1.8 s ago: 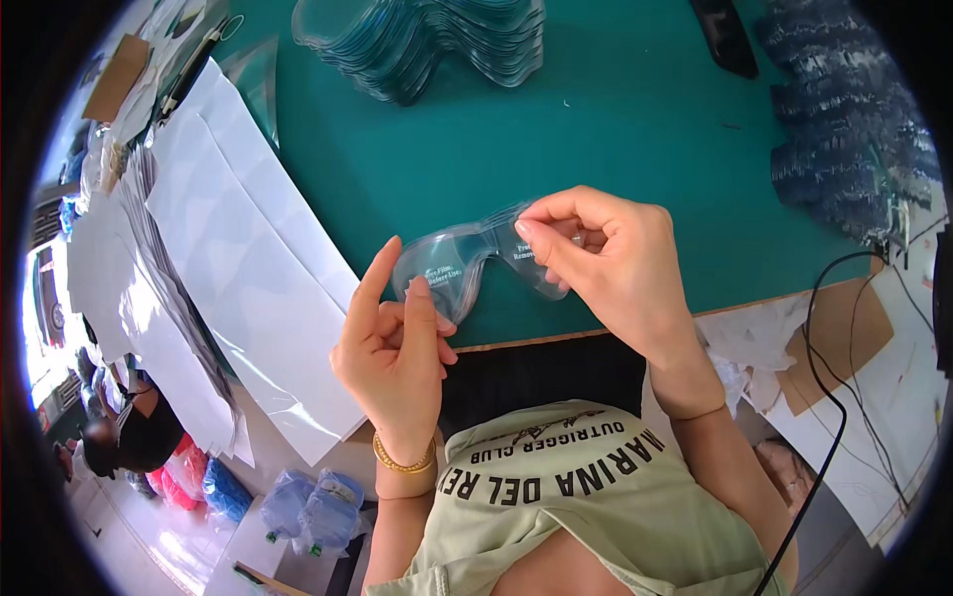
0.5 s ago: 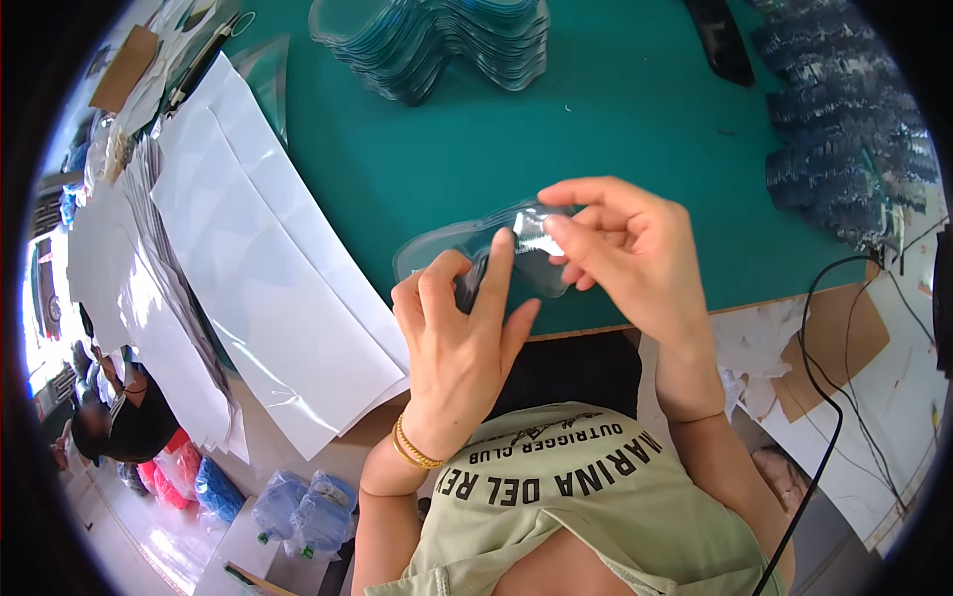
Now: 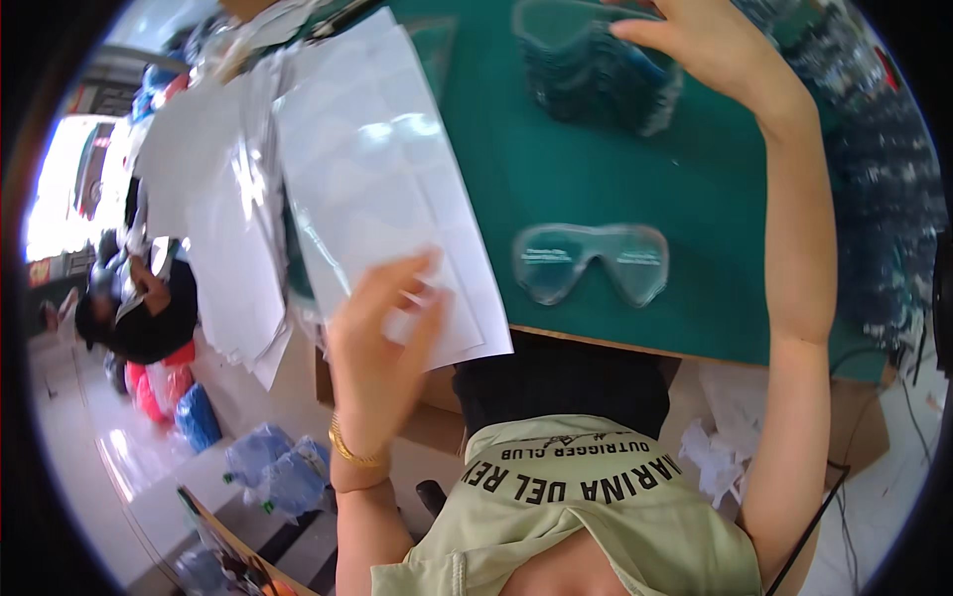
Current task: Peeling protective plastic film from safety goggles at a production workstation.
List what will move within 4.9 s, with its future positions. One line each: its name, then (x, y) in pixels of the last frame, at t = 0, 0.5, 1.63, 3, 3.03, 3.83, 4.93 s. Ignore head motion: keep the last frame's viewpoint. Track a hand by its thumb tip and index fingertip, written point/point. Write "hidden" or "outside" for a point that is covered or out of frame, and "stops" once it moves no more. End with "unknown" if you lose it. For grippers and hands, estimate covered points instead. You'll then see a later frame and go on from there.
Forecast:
glossy white backing sheet: (365, 201) (359, 227) (362, 269) (349, 232) stops
clear goggle lens: (588, 25) (575, 21) (583, 246) stops
clear printed protective film: hidden hidden (370, 313) (524, 275) (526, 274) (551, 289) (574, 256)
left hand: (434, 298)/(433, 255) (324, 294)/(295, 268) (358, 326)/(343, 329) (538, 356)/(528, 242) (543, 354)/(526, 239) (443, 278)/(465, 289) (518, 251)/(513, 229)
right hand: (620, 16)/outside (610, 14)/outside (354, 299)/(364, 291) (565, 354)/(529, 295) (564, 352)/(528, 296) (572, 319)/(575, 230) (626, 236)/(623, 237)

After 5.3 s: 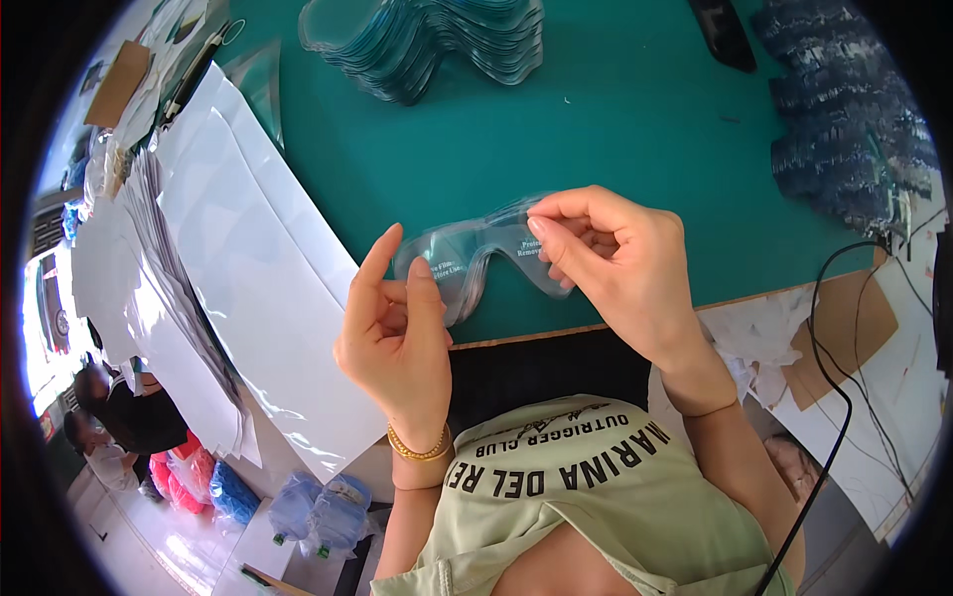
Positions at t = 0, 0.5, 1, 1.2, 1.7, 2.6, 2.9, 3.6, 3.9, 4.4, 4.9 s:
glossy white backing sheet: (253, 295) (253, 295) (253, 295) (253, 295) (253, 295) (257, 283) (259, 268) (264, 277) (270, 290) (319, 309) (301, 291)
clear goggle lens: (417, 6) (417, 6) (417, 6) (417, 6) (417, 6) outside outside (463, 249) (480, 244) stops
left hand: (421, 263)/(398, 234) (420, 261)/(396, 227) (428, 260)/(388, 224) (411, 280)/(354, 249) (497, 292)/(477, 241) (233, 346)/(206, 329) (242, 326)/(210, 307) (256, 394)/(218, 380) (308, 433)/(300, 429) (273, 373)/(282, 361) (307, 382)/(292, 403)

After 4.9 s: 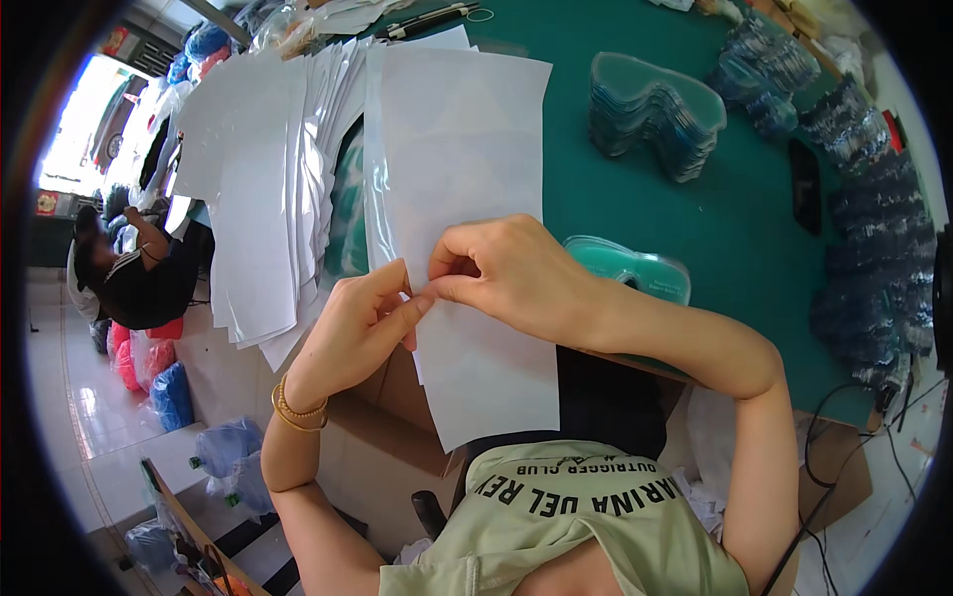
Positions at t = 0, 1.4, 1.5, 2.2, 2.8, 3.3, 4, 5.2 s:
glossy white backing sheet: (469, 231) (430, 212) stops
clear printed protective film: (454, 295) (822, 273) (821, 285) (608, 334) (615, 284) (613, 280) stops
left hand: (428, 302)/(397, 313) (332, 249)/(315, 217) (324, 252)/(297, 212) (543, 302)/(593, 274) (571, 261)/(576, 258) (569, 262)/(570, 239) (574, 262)/(569, 224) (571, 259)/(568, 223)
right hand: (440, 292)/(451, 275) (863, 297)/(852, 251) (861, 318)/(847, 275) (648, 356)/(650, 276) (672, 276)/(673, 283) (663, 273)/(664, 275) stops

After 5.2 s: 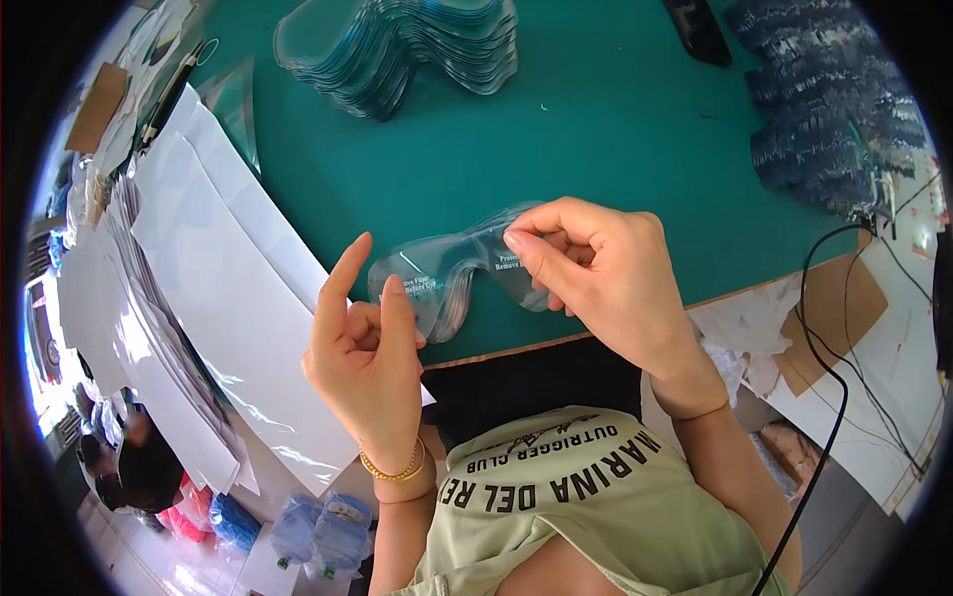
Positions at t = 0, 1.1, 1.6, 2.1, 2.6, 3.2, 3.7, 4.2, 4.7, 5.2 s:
glossy white backing sheet: (234, 316) (234, 316) (234, 316) (284, 278) (264, 299) (290, 351) (291, 405) (286, 380) (275, 300) (255, 307)
clear printed protective film: (463, 262) (467, 252) (476, 247) (476, 247) (476, 247) hidden hidden hidden hidden hidden
clear goggle lens: (387, 9) (387, 9) outside outside (412, 137) (467, 254) stops
clear printed protective film: hidden hidden hidden hidden hidden hidden (247, 433) (254, 429) (249, 159) (597, 293)
left hand: (395, 284)/(369, 242) (515, 320)/(510, 254) (328, 411)/(303, 373) (189, 296)/(164, 286) (159, 326)/(174, 331) (192, 368)/(200, 361) (252, 415)/(239, 419) (258, 405)/(242, 417) (212, 398)/(212, 384) (288, 423)/(195, 358)
right hand: (517, 240)/(520, 238) (535, 232)/(530, 214) outside outside (471, 148)/(415, 91) (348, 321)/(331, 287) (235, 425)/(236, 403) (250, 432)/(251, 400) (249, 121)/(242, 165) (637, 371)/(658, 313)

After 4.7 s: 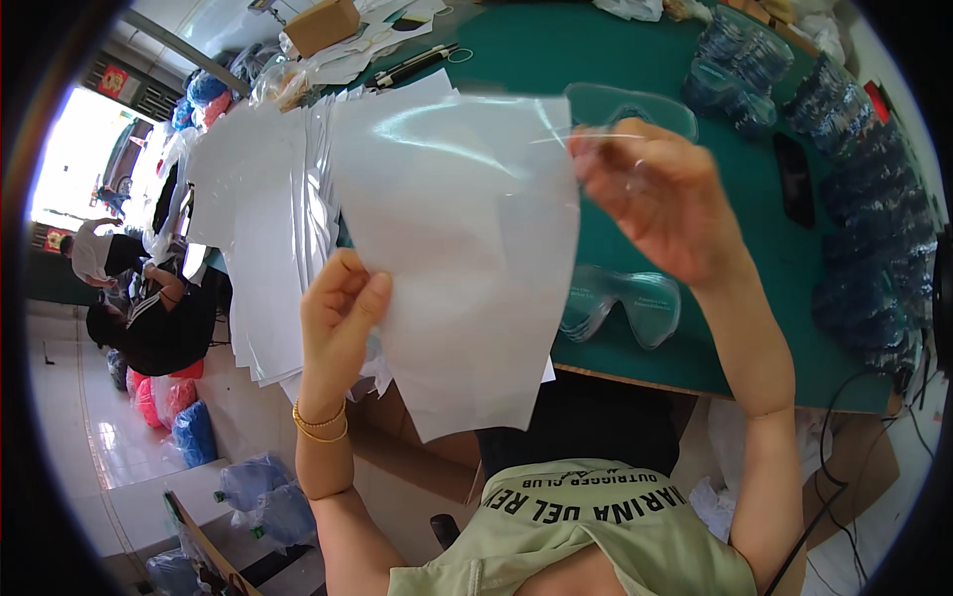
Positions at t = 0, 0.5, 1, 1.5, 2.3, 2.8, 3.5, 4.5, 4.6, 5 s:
glossy white backing sheet: (462, 253) (433, 248) stops
clear printed protective film: (625, 156) (711, 294) (599, 381) (638, 335) (614, 368) (619, 328) (596, 302) stops
left hand: (382, 277)/(385, 270) (455, 323)/(422, 233) (546, 358)/(556, 299) (566, 349)/(589, 301) (555, 355)/(570, 350) (567, 316)/(587, 301) (558, 282)/(564, 256) (565, 290)/(563, 258) (568, 290)/(565, 255) (558, 296)/(536, 245)
right hand: (644, 147)/(612, 155) (728, 317)/(735, 318) (572, 405)/(559, 338) (672, 347)/(674, 343) (653, 388)/(656, 380) (688, 320)/(681, 312) (659, 289)/(654, 284) (656, 294)/(653, 289) stops

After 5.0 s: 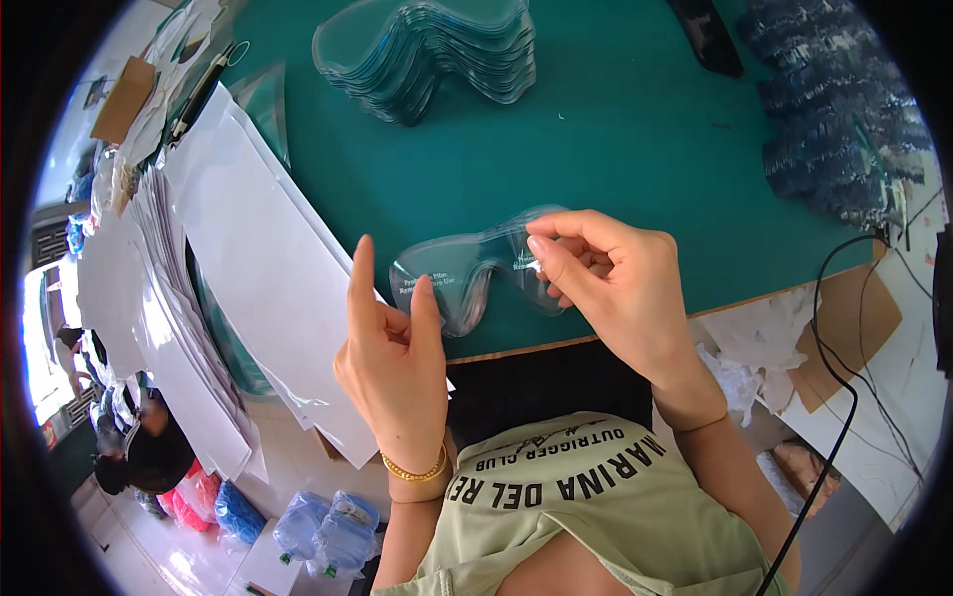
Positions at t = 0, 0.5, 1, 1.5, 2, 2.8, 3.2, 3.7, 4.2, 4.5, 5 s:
glossy white backing sheet: (270, 291) (270, 291) (270, 291) (270, 291) (270, 291) (330, 252) (327, 290) (293, 366) (286, 385) (285, 389) (220, 452)
clear goggle lens: (484, 253) (484, 253) (484, 253) (492, 251) (504, 237) hidden hidden hidden hidden hidden hidden
clear printed protective film: (481, 261) (487, 256) (489, 256) (492, 250) (505, 239) hidden hidden hidden hidden hidden hidden
clear goggle lens: (415, 10) (415, 10) (415, 10) (415, 10) (419, 4) (475, 256) (482, 268) stops
clear printed protective film: hidden hidden hidden hidden hidden hidden hidden (201, 350) (202, 356) (201, 359) (500, 39)
left hand: (420, 289)/(366, 244) (483, 306)/(471, 257) (530, 357)/(558, 295) (452, 338)/(403, 279) (249, 339)/(233, 312) (205, 204)/(188, 195) (194, 253)/(197, 269) (203, 357)/(196, 349) (203, 364)/(193, 363) (199, 365)/(191, 361) (154, 437)/(163, 427)
right hand: (541, 246)/(537, 231) (546, 248)/(541, 229) (619, 225)/(638, 170) (559, 301)/(543, 205) outside (522, 258)/(506, 221) (316, 258)/(310, 229) (194, 355)/(182, 328) (194, 358)/(188, 337) (194, 356)/(187, 336) outside

